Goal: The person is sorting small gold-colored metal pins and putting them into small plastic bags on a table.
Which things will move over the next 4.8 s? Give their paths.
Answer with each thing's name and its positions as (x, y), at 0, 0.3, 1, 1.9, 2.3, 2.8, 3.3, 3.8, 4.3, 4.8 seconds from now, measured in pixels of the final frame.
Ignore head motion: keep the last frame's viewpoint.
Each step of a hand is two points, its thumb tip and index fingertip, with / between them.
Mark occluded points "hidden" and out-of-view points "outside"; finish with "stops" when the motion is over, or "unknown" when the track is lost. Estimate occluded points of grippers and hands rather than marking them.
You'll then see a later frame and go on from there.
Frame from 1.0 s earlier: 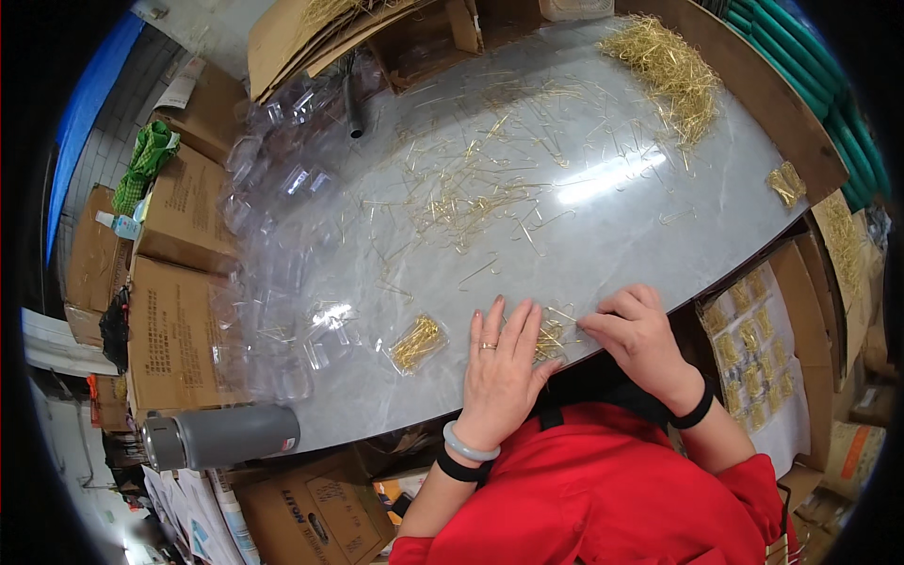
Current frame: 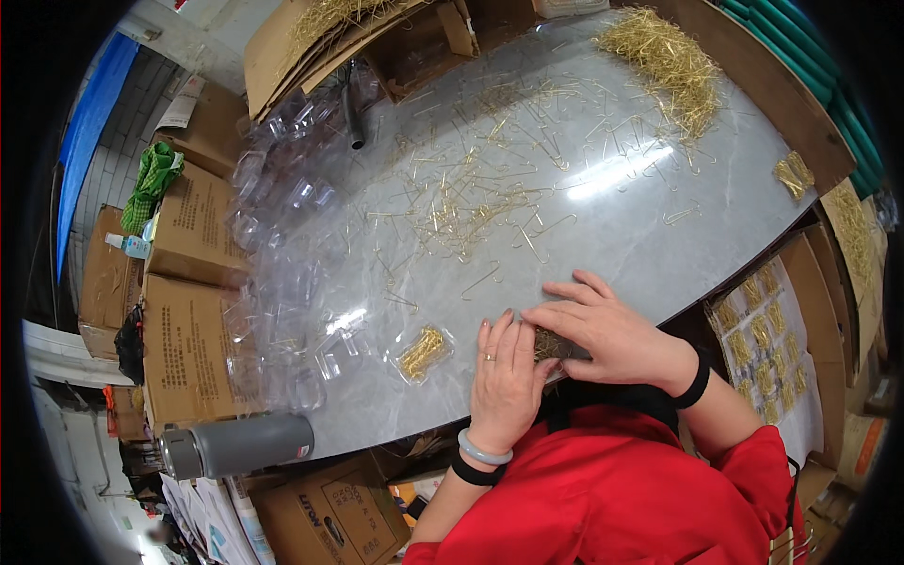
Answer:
small bunch of gold pins: (552, 345) (551, 339) (535, 340) (510, 350) (528, 337) (546, 332) (544, 337) (534, 348) (520, 346) (518, 342)
left hand: (551, 359)/(528, 315) (560, 364)/(534, 313) (548, 350)/(512, 319) (504, 391)/(478, 363) (498, 359)/(497, 329) (544, 358)/(525, 314) (533, 358)/(526, 323) (523, 366)/(499, 315) (515, 389)/(481, 344) (514, 369)/(510, 367)
right hand: (564, 355)/(531, 314) (566, 344)/(552, 307) (563, 348)/(547, 315) (541, 370)/(521, 330) (578, 330)/(539, 317) (564, 351)/(533, 297) (580, 340)/(549, 274) (560, 356)/(517, 309) (557, 350)/(531, 327) (540, 358)/(520, 324)

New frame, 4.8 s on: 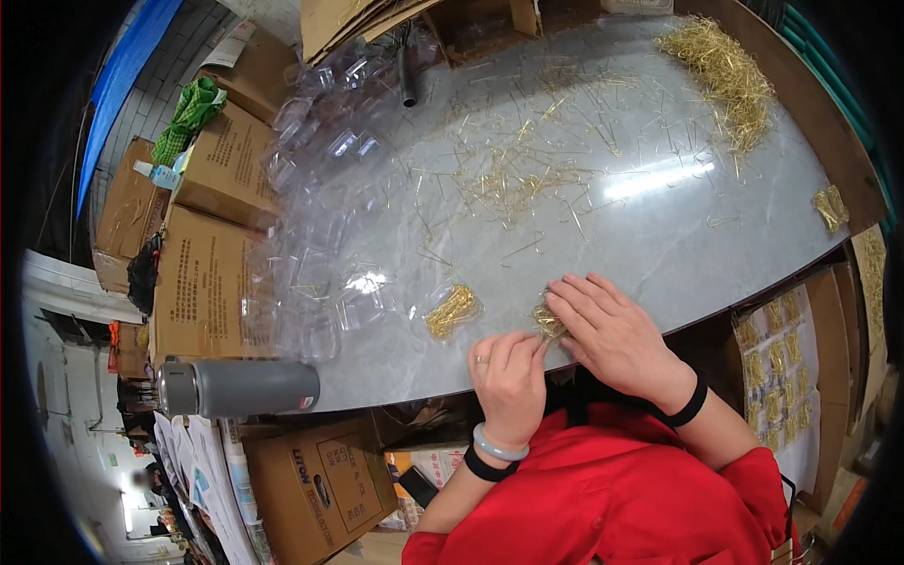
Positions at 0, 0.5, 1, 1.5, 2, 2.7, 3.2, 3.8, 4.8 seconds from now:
small bunch of gold pins: (548, 319) (554, 318) (596, 313) (595, 313) (585, 315) (570, 318) (557, 330) hidden hidden
clear plastic tray of gold pins: (451, 311) (451, 311) (451, 311) (451, 311) (451, 311) (465, 321) (561, 399) (544, 407) (540, 326)
left hand: (540, 346)/(536, 343) (556, 347)/(532, 303) (578, 338)/(575, 280) (569, 340)/(573, 292) (576, 332)/(565, 281) (440, 341)/(445, 346) (536, 403)/(533, 411) (522, 417)/(522, 415) (536, 353)/(522, 311)
right hand: (568, 339)/(554, 301) (575, 334)/(560, 292) (630, 315)/(616, 268) (616, 333)/(614, 274) (596, 327)/(582, 298) (601, 325)/(583, 301) (591, 341)/(571, 315) (571, 405)/(548, 391) (555, 368)/(555, 308)

